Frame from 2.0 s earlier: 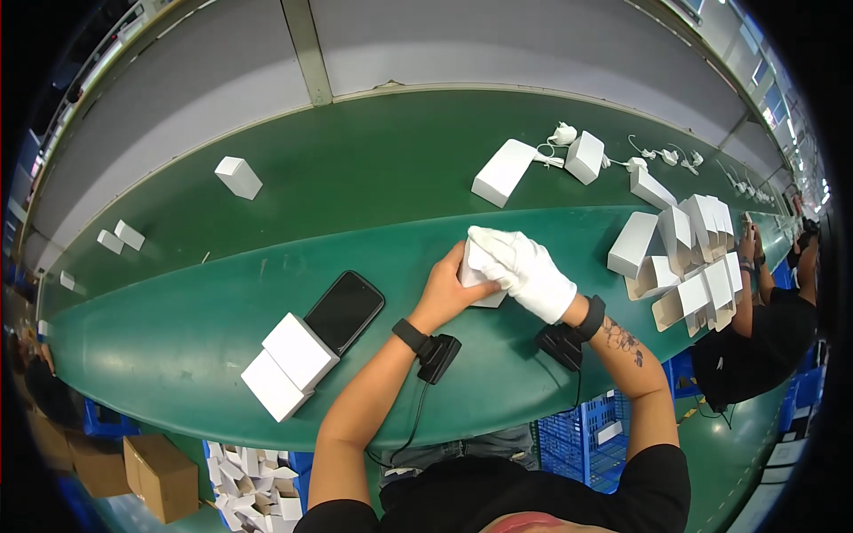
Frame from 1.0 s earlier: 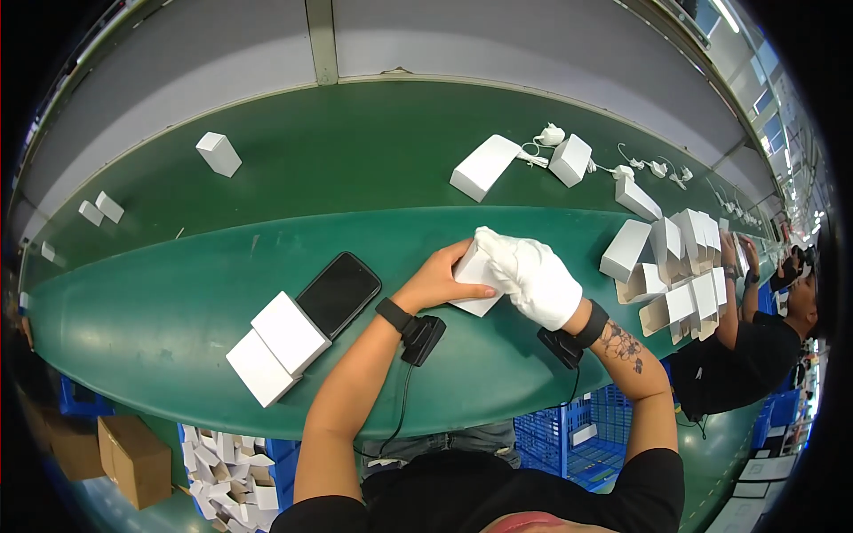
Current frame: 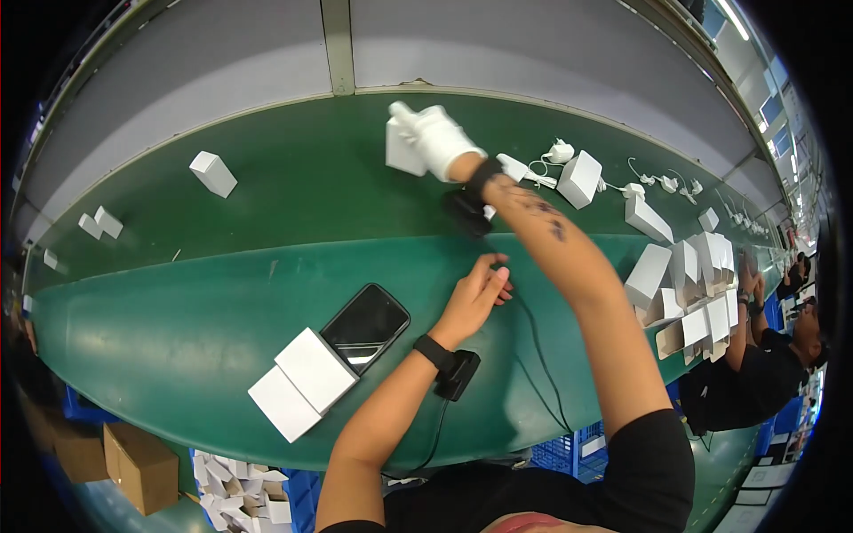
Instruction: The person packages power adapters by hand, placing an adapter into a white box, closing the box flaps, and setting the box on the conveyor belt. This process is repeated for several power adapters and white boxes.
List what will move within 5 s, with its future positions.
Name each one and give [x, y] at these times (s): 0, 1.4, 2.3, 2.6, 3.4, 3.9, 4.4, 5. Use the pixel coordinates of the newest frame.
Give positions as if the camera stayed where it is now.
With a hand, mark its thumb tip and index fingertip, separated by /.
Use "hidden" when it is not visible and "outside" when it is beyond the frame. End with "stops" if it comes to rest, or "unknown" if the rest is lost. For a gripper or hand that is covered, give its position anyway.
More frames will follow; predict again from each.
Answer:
white cardboard box: [405, 147] [341, 165] stops
white cardboard box: [508, 169] [508, 169] [508, 169] [508, 169] [508, 169] [508, 169] [508, 169] [415, 194]
white power adapter with cable: [560, 153] [557, 119] [508, 316] [504, 316] [536, 278] [542, 293] [536, 299] [615, 274]
left hand: [502, 266]/[507, 262] [500, 271]/[506, 279] [475, 246]/[487, 248] [482, 247]/[500, 245] [535, 276]/[530, 254] [517, 271]/[522, 259] [523, 272]/[525, 266] [400, 212]/[371, 176]
right hand: [400, 110]/[408, 129] [550, 116]/[546, 110] [495, 336]/[514, 294] [484, 352]/[500, 284] [552, 285]/[537, 267] [575, 301]/[540, 279] [549, 309]/[524, 292] [614, 288]/[607, 268]

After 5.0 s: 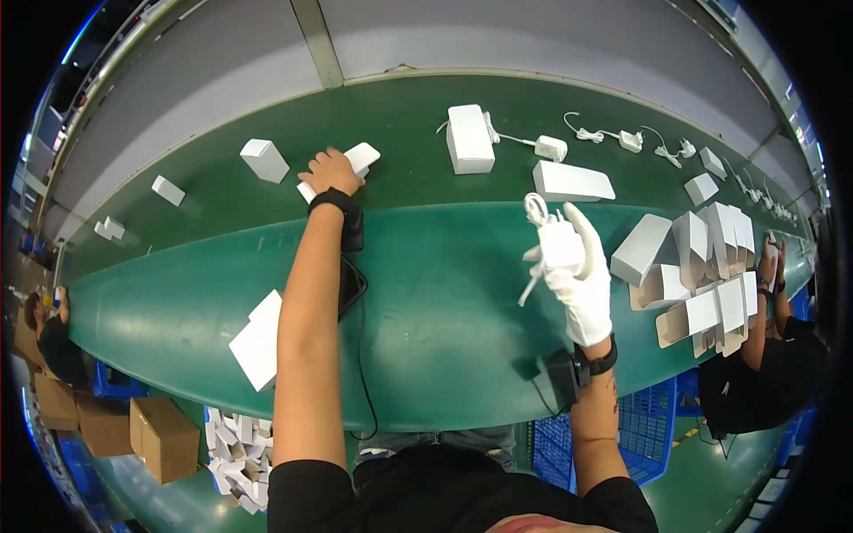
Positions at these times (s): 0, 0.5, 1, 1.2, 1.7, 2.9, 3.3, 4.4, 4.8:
white cardboard box: [344, 169] [491, 287] [514, 287] [506, 288] [529, 254] [547, 283] [553, 283] [552, 277] [564, 235]
white power adapter with cable: [557, 244] [528, 284] [533, 283] [508, 264] [503, 245] hidden hidden hidden hidden
left hand: [359, 186]/[331, 155] [486, 327]/[509, 261] [519, 318]/[527, 260] [514, 284]/[519, 245] [501, 255]/[474, 213] [537, 291]/[527, 239] [547, 297]/[539, 246] [548, 277]/[537, 236] [551, 368]/[576, 325]
right hand: [550, 261]/[552, 236] [546, 301]/[528, 277] [525, 296]/[523, 279] [533, 270]/[549, 214] [510, 260]/[526, 220] [545, 270]/[536, 240] [560, 266]/[553, 236] [547, 266]/[537, 229] [555, 222]/[542, 185]

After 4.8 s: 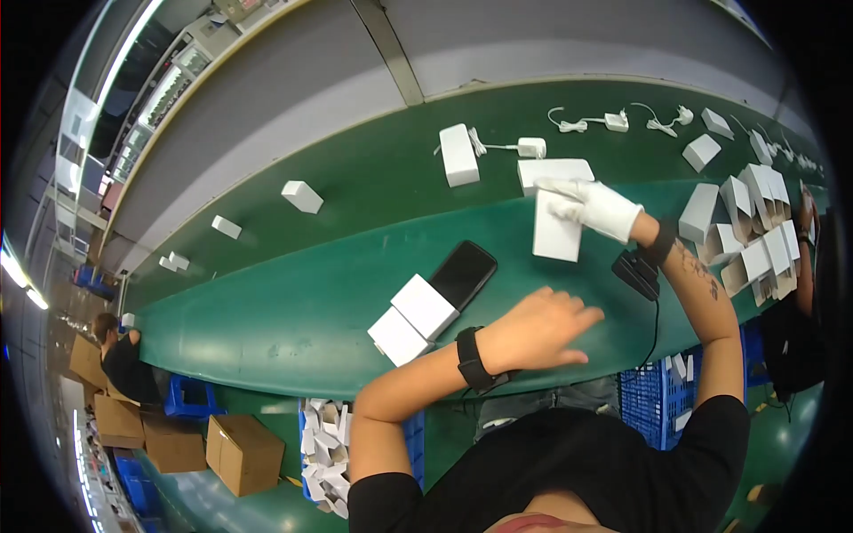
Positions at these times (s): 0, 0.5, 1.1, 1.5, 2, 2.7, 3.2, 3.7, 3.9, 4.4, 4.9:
white cardboard box: [557, 224] [409, 185] stops
white cardboard box: [458, 155] [458, 155] [458, 155] [458, 155] [458, 155] [458, 155] [458, 155] [472, 163] [556, 175] [625, 236] [621, 226]
white power adapter with cable: [532, 148] [532, 148] [541, 148] [555, 115] [661, 190] [626, 186] [582, 146] [649, 124] [650, 149] [652, 222] [628, 210]
left hand: [578, 349]/[593, 304] [551, 284]/[557, 260] [543, 219]/[541, 208] [509, 142]/[524, 166] [586, 118]/[587, 123] [571, 124]/[579, 127] [564, 124]/[575, 120] [481, 173]/[459, 153] [552, 203]/[536, 159] [631, 270]/[626, 218] [628, 246]/[616, 195]
right hand: [558, 214]/[540, 184] [392, 172]/[395, 166] [530, 159]/[531, 154] [531, 112]/[538, 112] [652, 154]/[614, 145] [627, 155]/[604, 135] [570, 173]/[561, 153] [656, 150]/[639, 135] [663, 169]/[643, 152] [649, 231]/[642, 219] [635, 214]/[626, 198]

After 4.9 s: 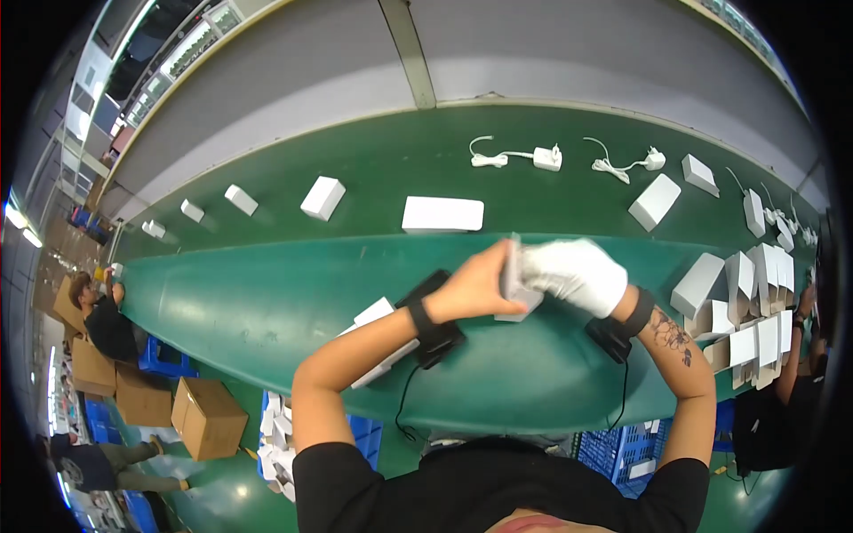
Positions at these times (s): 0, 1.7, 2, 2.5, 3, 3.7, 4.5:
white cardboard box: [517, 286] [360, 191] stops
white cardboard box: [443, 215] [443, 215] [449, 216] [559, 249] [612, 285] [624, 276] [541, 181]
white power adapter with cable: [528, 270] [359, 181] [359, 181] [359, 181] hidden hidden hidden
white power adapter with cable: [546, 159] [538, 243] [608, 225] [605, 279] [622, 297] [625, 280] [552, 171]
white power adapter with cable: [654, 160] [654, 160] [654, 160] [654, 160] [654, 160] [654, 160] [671, 152]
left hand: [524, 308]/[526, 248] [535, 220]/[544, 201] [449, 234]/[449, 179] [547, 273]/[553, 222] [599, 321]/[611, 265] [614, 310]/[619, 256] [608, 224]/[599, 195]
right hand: [536, 277]/[530, 257] [546, 260]/[545, 236] [606, 244]/[609, 224] [605, 292]/[611, 252] [627, 306]/[623, 285] [617, 281]/[612, 271] [670, 161]/[673, 151]

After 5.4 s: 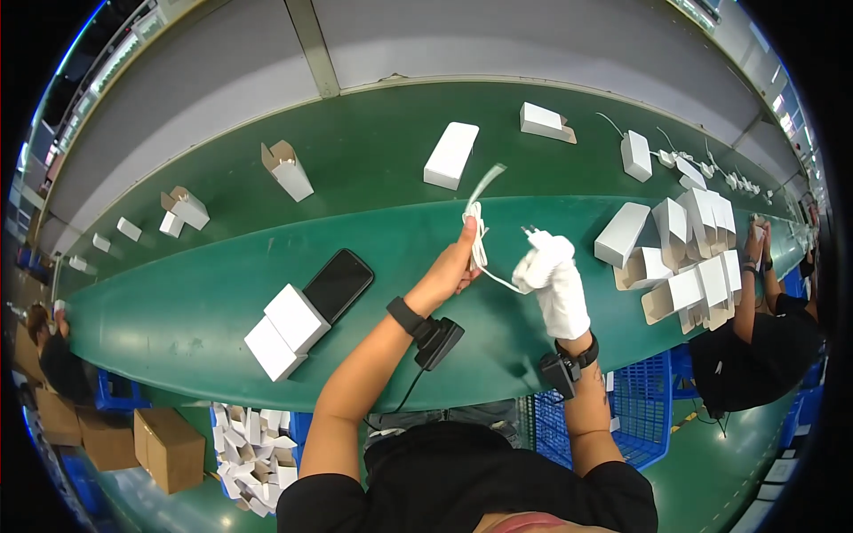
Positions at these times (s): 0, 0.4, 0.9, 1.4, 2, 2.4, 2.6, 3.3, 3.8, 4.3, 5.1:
white cardboard box: [450, 155] [450, 155] [479, 193] [516, 273] [536, 281] [415, 154] [388, 175] stops
white cardboard box: [636, 156] [636, 156] [636, 156] [636, 156] [636, 156] [636, 156] [636, 156] [636, 156] [636, 156] [621, 162] [589, 154]
white power adapter with cable: [532, 261] [515, 243] [594, 289] [544, 280] [553, 283] [422, 155] [399, 157] stops
white power adapter with cable: [665, 159] [665, 159] [665, 159] [665, 159] [665, 159] [665, 159] [665, 159] [658, 156] hidden hidden [555, 218]
left hand: [470, 218]/[474, 270] [517, 239]/[495, 274] [480, 213]/[472, 173] [505, 311]/[530, 253] [528, 314]/[540, 254] [445, 166]/[406, 139] [432, 143]/[363, 116] [563, 225]/[560, 226] [559, 229]/[557, 230] [566, 228]/[564, 228] [523, 177]/[533, 169]
right hand: [538, 263]/[521, 246] [513, 242]/[507, 238] [624, 273]/[566, 268] [547, 289]/[538, 269] [537, 297]/[533, 284] [543, 138]/[553, 124] [580, 166]/[593, 170] [655, 154]/[660, 161] [630, 154]/[634, 151] [653, 120]/[652, 113] [554, 233]/[554, 216]

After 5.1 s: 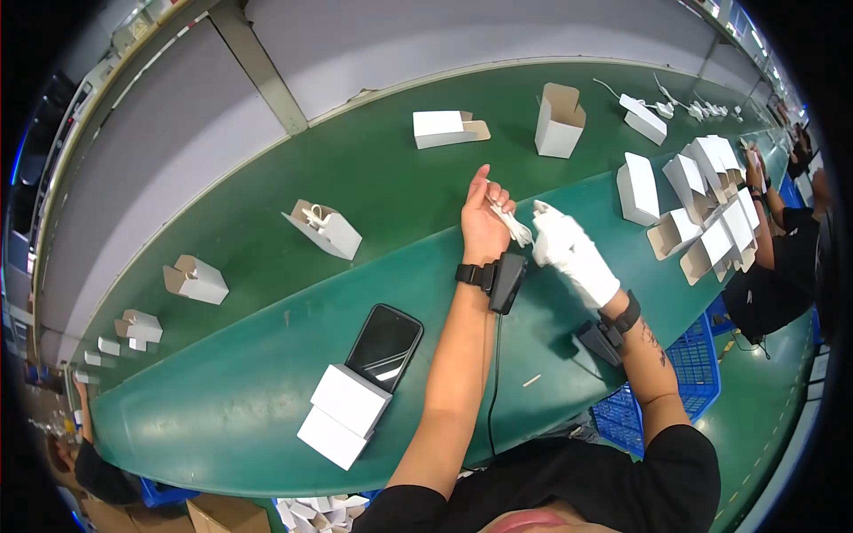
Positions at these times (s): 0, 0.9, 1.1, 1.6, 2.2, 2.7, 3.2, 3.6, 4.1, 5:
white cardboard box: [446, 129] [418, 139] [426, 155] [463, 199] [509, 253] [515, 259] [514, 260] [516, 248] [487, 224] [511, 257]
white power adapter with cable: [541, 233] [538, 202] [541, 202] [528, 207] [557, 268] [552, 264] [546, 264] [541, 244] [487, 235] hidden
left hand: [483, 180]/[491, 167] [406, 168]/[408, 117] [420, 180]/[413, 141] [446, 207]/[468, 172] [508, 285]/[521, 233] [509, 292]/[522, 242] [508, 294]/[522, 244] [525, 281]/[524, 230] [527, 244]/[472, 214] [518, 273]/[521, 245]
right hand: [540, 240]/[535, 217] [549, 207]/[519, 195] [552, 208]/[521, 193] [536, 214]/[515, 208] [560, 280]/[548, 260] [562, 267]/[549, 251] [556, 275]/[543, 255] [547, 260]/[538, 245] [541, 237]/[539, 195] [520, 273]/[518, 228]

